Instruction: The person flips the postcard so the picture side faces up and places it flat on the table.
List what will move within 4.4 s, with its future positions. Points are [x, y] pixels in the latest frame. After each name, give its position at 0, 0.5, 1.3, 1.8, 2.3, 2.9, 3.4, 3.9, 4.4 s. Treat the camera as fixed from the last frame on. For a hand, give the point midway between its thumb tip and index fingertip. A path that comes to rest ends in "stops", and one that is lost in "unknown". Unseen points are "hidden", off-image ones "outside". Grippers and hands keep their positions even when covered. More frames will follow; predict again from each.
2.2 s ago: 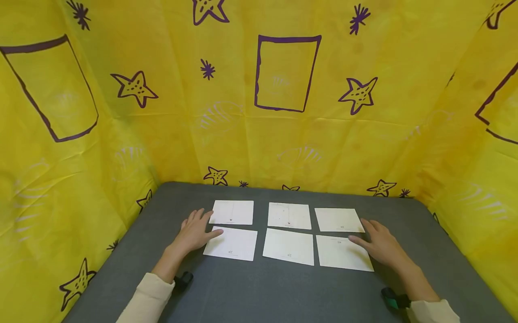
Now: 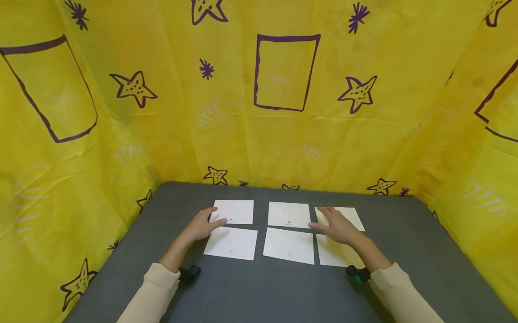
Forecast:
right hand: [312, 218] [303, 211] [284, 204] [271, 201] [257, 200] [246, 207] [242, 210] [246, 212] [252, 214]

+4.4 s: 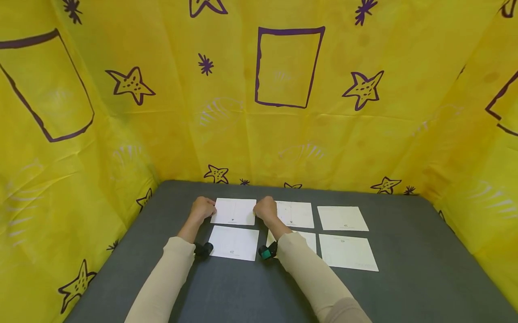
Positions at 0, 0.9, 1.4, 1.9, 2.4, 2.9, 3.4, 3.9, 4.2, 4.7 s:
blue and white postcard with large calligraphy: [235, 211] [235, 209] [236, 204] [238, 201] [239, 198] [239, 197] [240, 198] [241, 199] stops
left hand: [210, 210] [210, 205] [211, 199] [211, 196] [212, 194] [210, 191] [212, 192] [213, 194] [213, 197] [215, 203]
right hand: [253, 214] [253, 211] [254, 204] [256, 200] [257, 198] [259, 196] [259, 196] [260, 198] [260, 201] [258, 205]

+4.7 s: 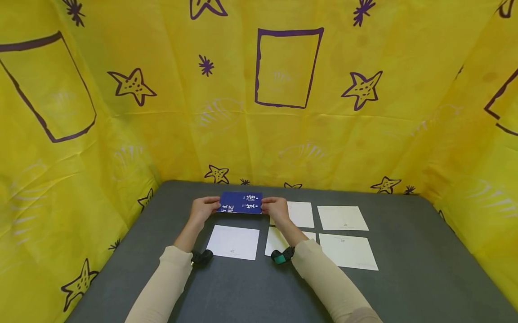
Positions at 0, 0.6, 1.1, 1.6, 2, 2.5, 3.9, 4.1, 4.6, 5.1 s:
left hand: [216, 202] [214, 207] [214, 209] [215, 207] [217, 200] [236, 201] [264, 204] [267, 206] [270, 210] [272, 213]
right hand: [258, 205] [257, 210] [256, 211] [254, 211] [260, 204] [273, 201] [302, 206] [304, 207] [307, 210] [306, 212]

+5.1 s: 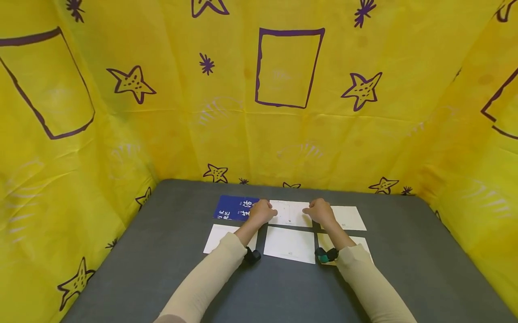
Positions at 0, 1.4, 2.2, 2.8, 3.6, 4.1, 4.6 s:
blue and white postcard with rows of small text: [290, 214] [290, 214] [290, 210] [291, 205] [291, 203] stops
left hand: [271, 213] [267, 216] [267, 208] [266, 205] [266, 203] stops
right hand: [305, 212] [310, 216] [310, 210] [311, 204] [312, 202] stops

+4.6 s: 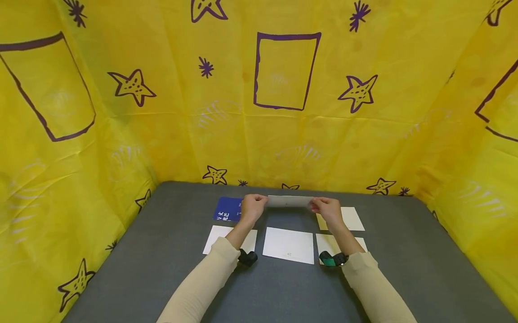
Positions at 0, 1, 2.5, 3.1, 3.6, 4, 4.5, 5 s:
blue and white postcard with rows of small text: [289, 202] [290, 202] [289, 206] [288, 210] [288, 212] stops
left hand: [265, 200] [266, 202] [265, 206] [265, 212] [265, 214] [265, 216] [276, 213] [299, 214]
right hand: [311, 200] [311, 205] [309, 210] [308, 214] [308, 216] [307, 219] [317, 216] [326, 212]

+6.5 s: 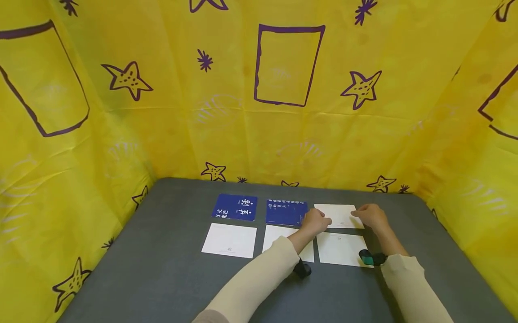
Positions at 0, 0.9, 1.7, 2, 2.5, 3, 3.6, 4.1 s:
left hand: [326, 222] [324, 220] [318, 217] [318, 217] [317, 217] [316, 217] stops

